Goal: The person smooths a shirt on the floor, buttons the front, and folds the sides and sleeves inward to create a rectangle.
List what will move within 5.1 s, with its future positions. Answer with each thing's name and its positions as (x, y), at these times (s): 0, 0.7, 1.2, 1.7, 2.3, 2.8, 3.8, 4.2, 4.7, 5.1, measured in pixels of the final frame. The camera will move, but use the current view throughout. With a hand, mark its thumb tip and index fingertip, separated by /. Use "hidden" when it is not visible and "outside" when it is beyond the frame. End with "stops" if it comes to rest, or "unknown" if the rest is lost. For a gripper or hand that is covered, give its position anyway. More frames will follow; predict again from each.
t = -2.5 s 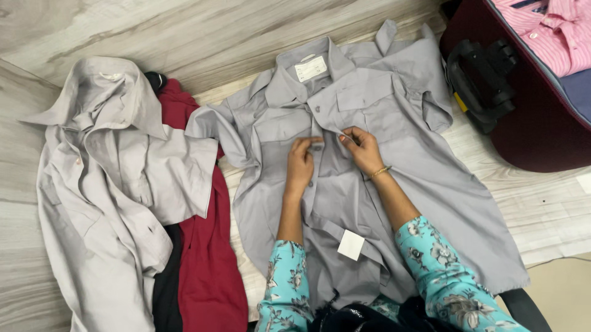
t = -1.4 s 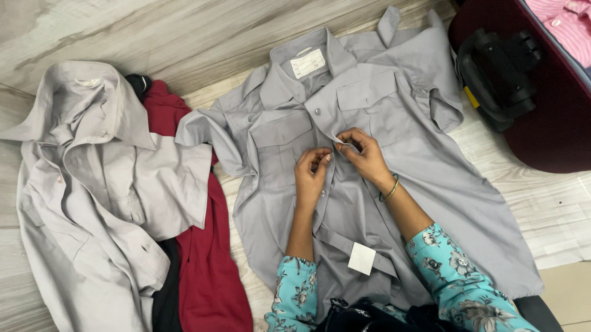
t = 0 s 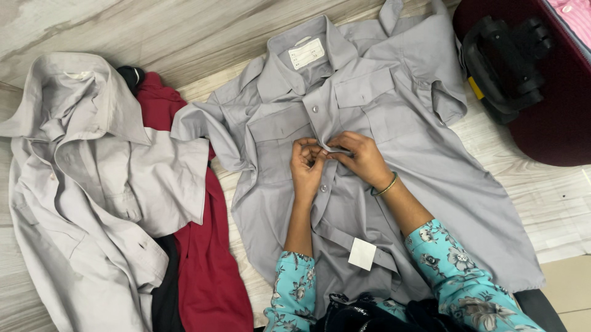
grey short-sleeved button-up shirt: (349, 180) (350, 179) (350, 181) (352, 183) (349, 187) (344, 176) (339, 151) (339, 154) (342, 160) (342, 160)
left hand: (324, 150)/(316, 141) (330, 151)/(330, 144) (331, 154)/(329, 143) (315, 152)/(312, 142) (328, 183)/(320, 182) (307, 153)/(301, 144) (328, 136)/(325, 131) (329, 141)/(323, 130) (358, 147)/(345, 120) (352, 149)/(339, 126)
right hand: (330, 157)/(331, 145) (344, 146)/(344, 140) (344, 155)/(339, 146) (376, 167)/(379, 163) (363, 172)/(358, 166) (366, 126)/(361, 125) (339, 134)/(337, 122) (341, 149)/(342, 132) (351, 149)/(337, 136) (348, 135)/(337, 124)

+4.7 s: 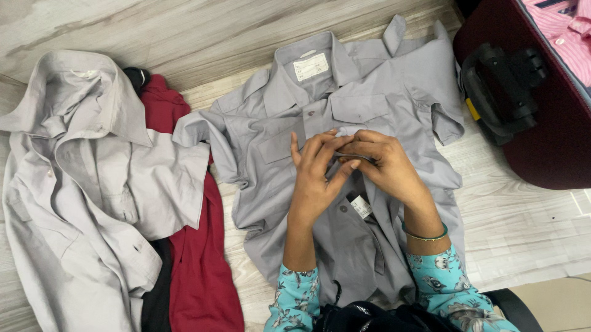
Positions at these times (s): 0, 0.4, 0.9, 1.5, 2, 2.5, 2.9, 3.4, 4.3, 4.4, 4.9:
grey short-sleeved button-up shirt: (344, 175) (343, 175) (337, 165) (342, 164) (342, 161) (343, 161) (348, 154) (353, 138) (344, 137) stops
left hand: (360, 163)/(349, 136) (353, 164)/(342, 141) (311, 149)/(310, 136) (350, 184)/(330, 172) (336, 165)/(327, 157) (327, 162)/(318, 154) (338, 141)/(338, 128) (359, 173)/(366, 155) (337, 167)/(333, 156) (335, 163)/(332, 157) (334, 164)/(323, 161)
right hand: (352, 164)/(339, 151) (350, 150)/(340, 139) (352, 160)/(353, 153) (375, 131)/(373, 139) (355, 152)/(362, 149) (366, 161)/(383, 159) (368, 126)/(364, 108) (388, 133)/(397, 125) (353, 161)/(350, 151) (354, 159)/(352, 148) (350, 170)/(347, 156)

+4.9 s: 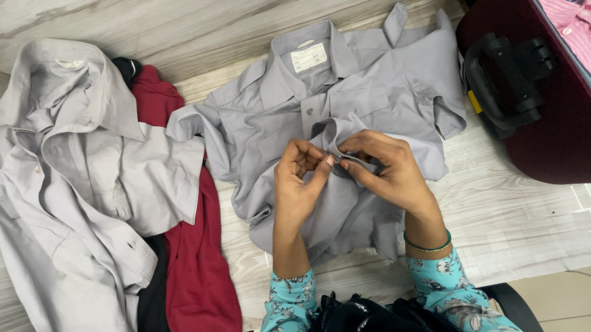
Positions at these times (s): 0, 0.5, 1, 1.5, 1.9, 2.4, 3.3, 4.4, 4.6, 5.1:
left hand: (330, 159)/(319, 157) (337, 167)/(342, 131) (349, 163)/(347, 130) (327, 154)/(332, 134) (307, 148)/(299, 141) (349, 144)/(316, 139) (323, 161)/(318, 147) (345, 167)/(341, 152) (344, 165)/(338, 158) (337, 161)/(327, 160)
right hand: (346, 165)/(343, 151) (349, 163)/(341, 154) (358, 145)/(355, 134) (344, 151)/(345, 139) (363, 136)/(359, 134) (415, 130)/(400, 101) (377, 142)/(387, 101) (357, 162)/(356, 150) (355, 166)/(354, 155) (346, 174)/(350, 156)

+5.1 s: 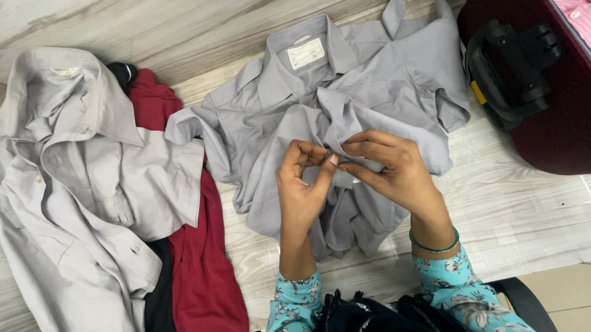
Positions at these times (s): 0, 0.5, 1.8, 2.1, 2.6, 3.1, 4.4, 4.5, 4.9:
grey short-sleeved button-up shirt: (332, 131) (336, 131) (333, 133) (331, 150) (355, 222) (362, 218) (357, 218) stops
left hand: (335, 156)/(325, 155) (343, 165)/(328, 135) (333, 162)/(326, 149) (315, 201)/(301, 179) (327, 259)/(329, 242) (297, 153)/(305, 145) (280, 149)/(284, 151) (281, 150)/(283, 153) (287, 139)/(288, 138)
right hand: (344, 168)/(347, 150) (357, 161)/(352, 147) (352, 178)/(343, 161) (371, 149)/(370, 118) (423, 252)/(412, 221) (357, 144)/(335, 137) (360, 141)/(352, 141) stops

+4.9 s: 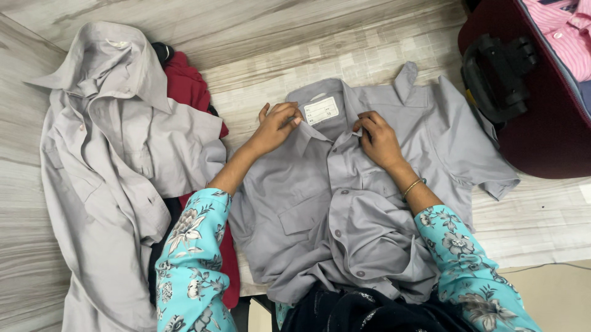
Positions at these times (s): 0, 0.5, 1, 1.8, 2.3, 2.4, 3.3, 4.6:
grey short-sleeved button-up shirt: (353, 196) (353, 197) (353, 196) (354, 194) (353, 185) (362, 168) (512, 67) (325, 172)
left hand: (300, 122)/(301, 123) (304, 160)/(314, 136) (300, 146)/(302, 137) (281, 121)/(279, 101) (272, 122)/(264, 110) (273, 87)/(263, 73) outside (299, 159)/(285, 135)
right hand: (365, 130)/(358, 129) (365, 131)/(358, 129) (364, 131)/(357, 129) (376, 106)/(359, 88) (417, 90)/(428, 85) (470, 53)/(465, 63) (459, 157)/(460, 133) (414, 143)/(446, 125)

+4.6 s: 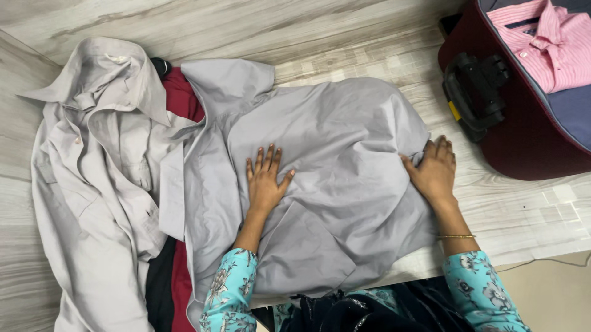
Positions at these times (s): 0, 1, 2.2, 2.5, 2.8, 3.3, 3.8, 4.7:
grey short-sleeved button-up shirt: (319, 184) (320, 196) (317, 194) (314, 195) (314, 195) (315, 194) (327, 184) (327, 167)
left hand: (293, 172)/(279, 148) (286, 181)/(275, 159) (287, 182)/(279, 163) (287, 184)/(279, 165) (286, 183)/(279, 165) (286, 184)/(278, 164) (285, 182)/(277, 164) (283, 129)/(263, 107)
right hand: (403, 158)/(432, 141) (387, 228)/(396, 191) (392, 163)/(393, 144) (377, 163)/(387, 146) (378, 175)/(382, 160) (392, 151)/(393, 144) (435, 76)/(429, 67) (358, 98)/(364, 77)

